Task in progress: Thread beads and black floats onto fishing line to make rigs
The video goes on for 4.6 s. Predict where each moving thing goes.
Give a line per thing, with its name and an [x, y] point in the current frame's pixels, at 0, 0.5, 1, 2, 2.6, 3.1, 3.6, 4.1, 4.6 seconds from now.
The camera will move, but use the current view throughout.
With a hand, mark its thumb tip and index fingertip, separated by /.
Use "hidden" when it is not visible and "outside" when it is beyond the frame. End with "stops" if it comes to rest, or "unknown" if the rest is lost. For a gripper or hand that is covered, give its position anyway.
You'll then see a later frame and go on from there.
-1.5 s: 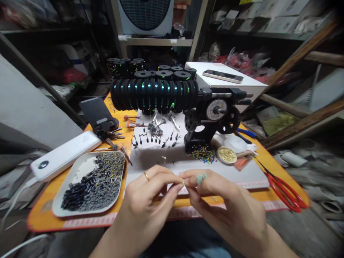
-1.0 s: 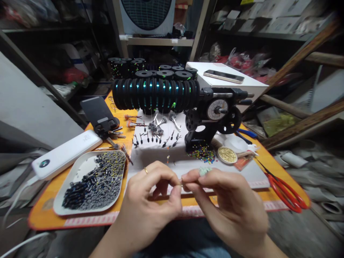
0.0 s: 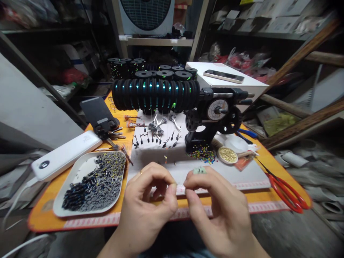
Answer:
fishing line rig with black float: [166, 164] [167, 164] [167, 163] [168, 162] [163, 171] [165, 170] [165, 170] [168, 173] [160, 174]
row of black line spools: [156, 95] [156, 95] [156, 95] [156, 95] [156, 95] [156, 95] [156, 95] [156, 95] [148, 93]
left hand: [194, 182]/[198, 190] [194, 185]/[198, 191] [195, 187]/[199, 196] [193, 184]/[194, 185] [188, 187]/[194, 193] [192, 191]/[200, 193] [196, 190]/[198, 199] [196, 195]/[199, 203] [189, 194]/[192, 202]
right hand: [210, 191]/[206, 190] [206, 188]/[201, 181] [211, 197]/[206, 198] [204, 184]/[196, 183] [207, 184]/[203, 186] [209, 188]/[205, 192] [202, 192]/[198, 197] [198, 198]/[202, 207] [172, 57]/[185, 87]

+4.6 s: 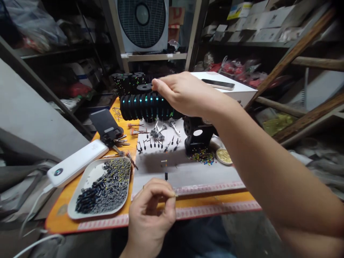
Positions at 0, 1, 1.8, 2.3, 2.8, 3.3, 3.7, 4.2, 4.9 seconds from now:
fishing line rig with black float: [166, 176] [175, 178] [174, 179] [175, 179] [180, 180] [178, 181] [176, 175] [181, 177] [186, 176]
row of black line spools: [154, 106] [163, 105] stops
left hand: [193, 192]/[195, 198] [201, 192]/[196, 198] [198, 201]/[207, 196] [195, 200]/[199, 197] [202, 201]/[206, 201] [195, 202]/[205, 198] [191, 199]/[203, 190] [193, 189]/[197, 192] [193, 189]/[197, 192]
right hand: [173, 79]/[184, 99] [207, 192]/[200, 194] [211, 193]/[210, 206] [209, 202]/[211, 206] [211, 204]/[217, 204] [214, 200]/[216, 200] [215, 197]/[216, 199] [214, 189]/[214, 195] [215, 188]/[213, 193]

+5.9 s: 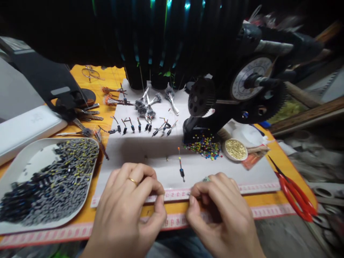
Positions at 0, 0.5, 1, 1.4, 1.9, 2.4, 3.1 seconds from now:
fishing line rig with black float: [182, 173] [185, 171] [188, 173] [177, 166] [170, 196] [158, 193] [127, 205]
left hand: [174, 191]/[180, 195] [174, 192]/[180, 196] [176, 191]/[181, 196] [174, 198]/[182, 202] [212, 237]/[231, 246] [208, 223]/[223, 230] [196, 221]/[201, 237]
right hand: [218, 194]/[218, 203] [220, 193]/[220, 202] [218, 193]/[220, 202] [221, 199]/[222, 209] outside outside outside/[198, 248]

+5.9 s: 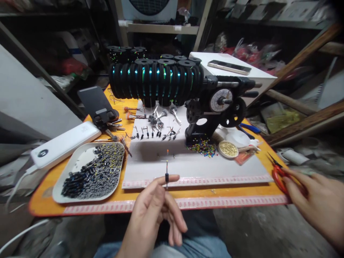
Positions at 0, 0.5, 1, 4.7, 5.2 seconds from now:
fishing line rig with black float: [167, 178] [171, 180] [179, 170] [164, 170] [162, 171]
left hand: [188, 181]/[201, 180] [199, 207]/[207, 221] unknown

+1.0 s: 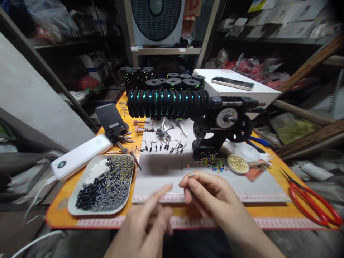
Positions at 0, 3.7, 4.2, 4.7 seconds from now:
fishing line rig with black float: [190, 185] [175, 184] [174, 185] [171, 182]

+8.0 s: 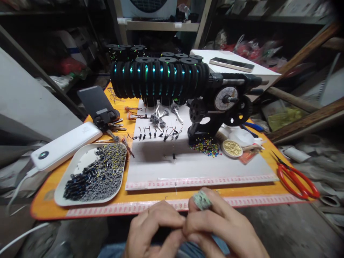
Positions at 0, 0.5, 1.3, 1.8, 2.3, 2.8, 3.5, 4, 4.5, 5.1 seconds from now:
fishing line rig with black float: [174, 156] [173, 170] [173, 173] [177, 176] [176, 172] [177, 176] [165, 178] stops
left hand: [208, 234]/[212, 231] [194, 211]/[203, 214] [205, 230]/[198, 215] [213, 235]/[227, 242] [190, 202]/[191, 189] [212, 207]/[231, 193] [197, 193]/[207, 204] [188, 195]/[197, 206] stops
right hand: [213, 224]/[207, 238] [216, 219]/[215, 227] [202, 215]/[213, 217] [202, 218]/[208, 215] [215, 210]/[213, 214] [229, 207]/[232, 214] [226, 199]/[235, 202] [226, 205]/[218, 212] [229, 197]/[231, 191] [229, 198]/[213, 199]

